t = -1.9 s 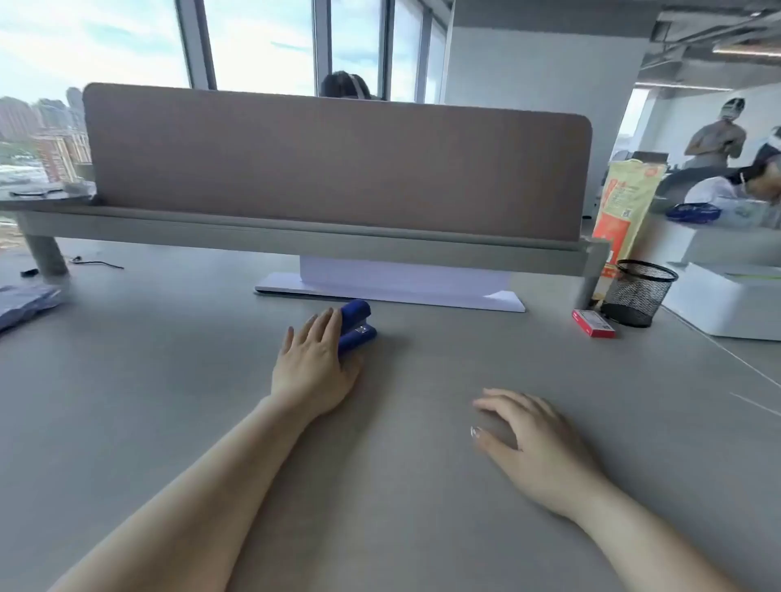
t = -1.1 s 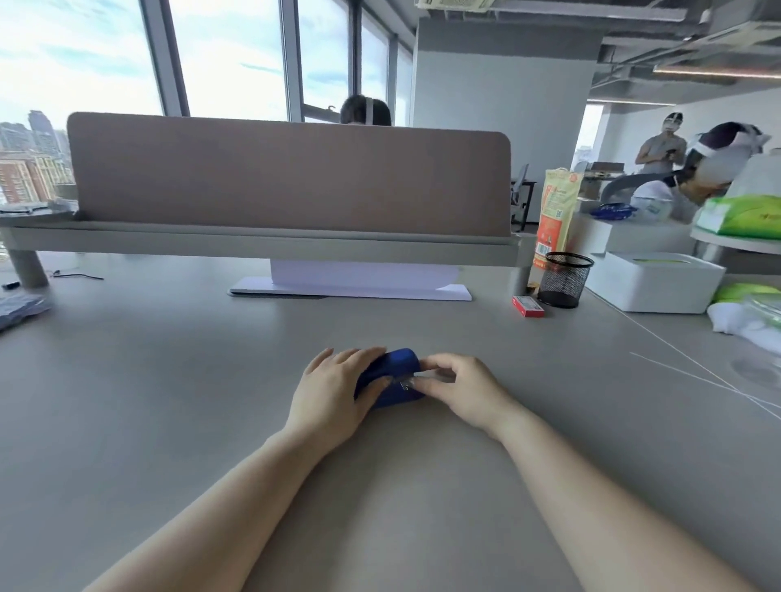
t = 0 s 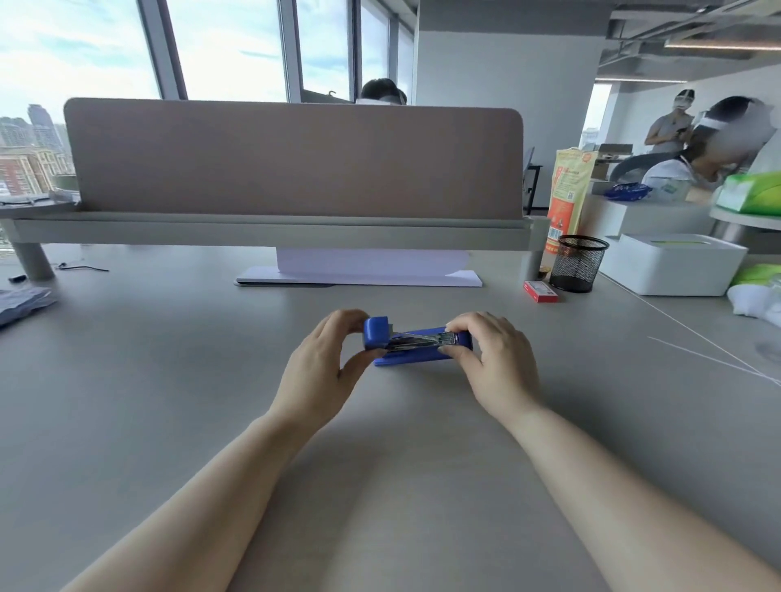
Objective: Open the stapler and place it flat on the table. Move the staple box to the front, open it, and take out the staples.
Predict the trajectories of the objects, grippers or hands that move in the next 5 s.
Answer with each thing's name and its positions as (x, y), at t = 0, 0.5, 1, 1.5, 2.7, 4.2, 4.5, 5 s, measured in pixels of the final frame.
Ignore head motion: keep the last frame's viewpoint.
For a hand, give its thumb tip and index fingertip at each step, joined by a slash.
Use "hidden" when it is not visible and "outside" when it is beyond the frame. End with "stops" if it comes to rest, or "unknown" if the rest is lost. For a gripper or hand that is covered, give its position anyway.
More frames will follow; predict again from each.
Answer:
blue stapler: (415, 343) (407, 341) (394, 350) (396, 354) (386, 355) stops
red and white staple box: (541, 292) (541, 292) (541, 292) (541, 292) (542, 291) (604, 393) (605, 394) (592, 401)
left hand: (377, 346)/(367, 323) (361, 354)/(348, 328) (337, 344)/(313, 331) (338, 355)/(305, 338) (585, 384)/(563, 348) (589, 397)/(574, 358) (590, 400)/(579, 363) (604, 408)/(588, 361)
right hand: (444, 344)/(449, 334) (460, 342)/(465, 331) (460, 347)/(460, 340) (480, 353)/(479, 336) (536, 304)/(545, 286) (621, 408)/(617, 364) (616, 407)/(618, 365) (622, 422)/(622, 379)

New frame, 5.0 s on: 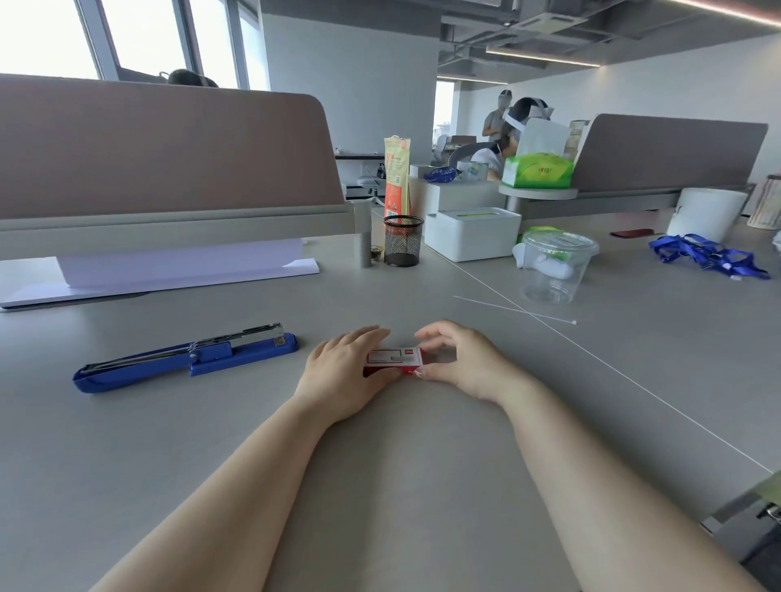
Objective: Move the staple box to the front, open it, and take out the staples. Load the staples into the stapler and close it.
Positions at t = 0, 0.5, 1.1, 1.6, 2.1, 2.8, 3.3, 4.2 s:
red and white staple box: (393, 360) (384, 351) (383, 350) (382, 349) (385, 352) (381, 351) (379, 353) (372, 354)
silver strip of staples: hidden (417, 347) (417, 347) (417, 343) (430, 321) (438, 335) (423, 331) (248, 317)
left hand: (399, 364)/(389, 325) (384, 363)/(376, 331) (386, 364)/(379, 332) (385, 363)/(378, 331) (384, 356)/(373, 332) (383, 352)/(360, 333) (389, 354)/(363, 336) (138, 343)/(144, 322)
right hand: (414, 372)/(415, 336) (437, 363)/(428, 330) (417, 343)/(408, 334) (416, 333)/(410, 332) (435, 314)/(433, 310) (445, 317)/(441, 327) (430, 316)/(424, 323) (254, 310)/(250, 311)

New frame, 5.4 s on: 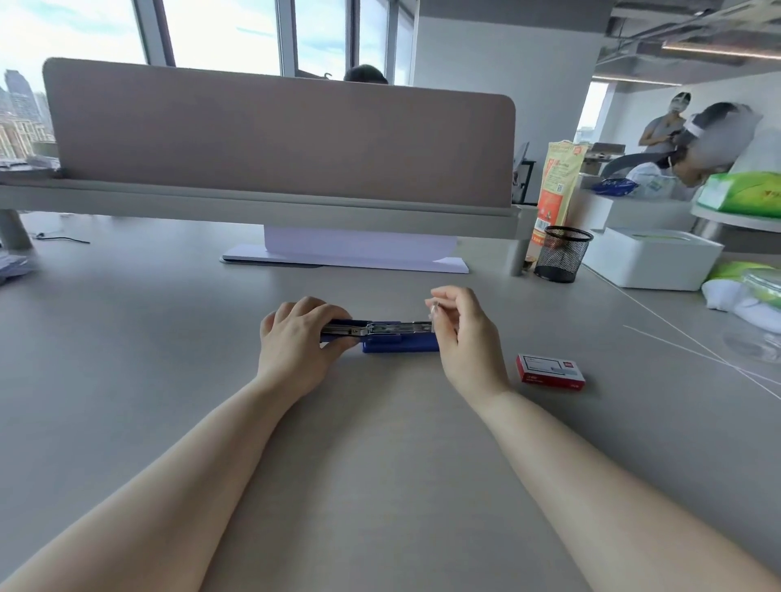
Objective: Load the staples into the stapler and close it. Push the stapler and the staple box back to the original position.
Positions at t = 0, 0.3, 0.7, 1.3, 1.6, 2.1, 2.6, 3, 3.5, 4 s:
blue stapler: (372, 336) (372, 335) (371, 335) (369, 335) (370, 335) (358, 336) (358, 327) (386, 326) (390, 331) (389, 332)
silver strip of staples: (432, 310) (423, 312) (417, 327) (419, 328) (421, 325) hidden hidden hidden hidden hidden
left hand: (356, 329)/(352, 317) (356, 329)/(353, 316) (356, 329)/(350, 315) (354, 330)/(350, 315) (353, 328)/(348, 315) (332, 340)/(279, 307) (310, 305)/(273, 263) (365, 334)/(369, 299) (374, 349)/(377, 316) (369, 350)/(375, 316)
right hand: (436, 309)/(433, 293) (430, 321)/(424, 301) (423, 331)/(414, 326) (422, 331)/(414, 321) (435, 328)/(431, 315) (431, 342)/(438, 318) (444, 341)/(426, 318) (466, 340)/(444, 308) (457, 337)/(419, 304) (458, 341)/(420, 302)

